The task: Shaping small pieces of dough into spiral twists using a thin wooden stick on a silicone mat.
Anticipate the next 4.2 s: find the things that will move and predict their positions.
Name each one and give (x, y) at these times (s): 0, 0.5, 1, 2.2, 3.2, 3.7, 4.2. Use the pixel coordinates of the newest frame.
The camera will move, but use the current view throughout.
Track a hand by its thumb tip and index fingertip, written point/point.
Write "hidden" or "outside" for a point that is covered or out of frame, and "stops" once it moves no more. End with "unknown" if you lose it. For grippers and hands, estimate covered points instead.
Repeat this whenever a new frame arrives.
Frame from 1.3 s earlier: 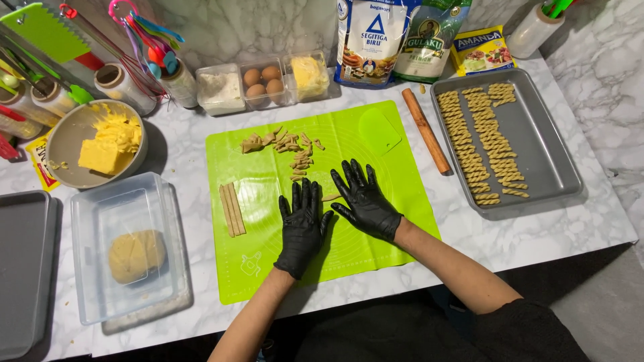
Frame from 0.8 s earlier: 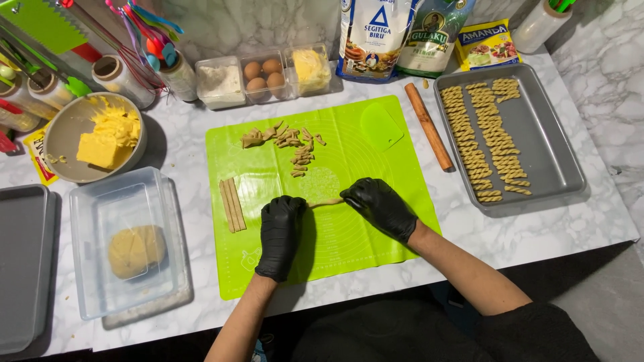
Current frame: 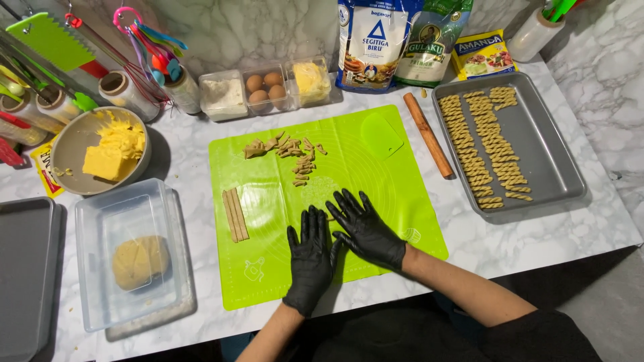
thin dough strand: (331, 219) (324, 217) (326, 212) (322, 196) stops
left hand: (340, 240)/(322, 213) (327, 235)/(308, 208) (330, 242)/(319, 215) (320, 212)/(306, 187) (294, 207)/(297, 194) (297, 209)/(296, 196) (297, 198)/(299, 194)
right hand: (334, 234)/(326, 205) (335, 233)/(328, 204) (331, 241)/(321, 214) (333, 202)/(329, 175) (360, 210)/(349, 203) (361, 207)/(354, 204) (356, 193)/(349, 186)

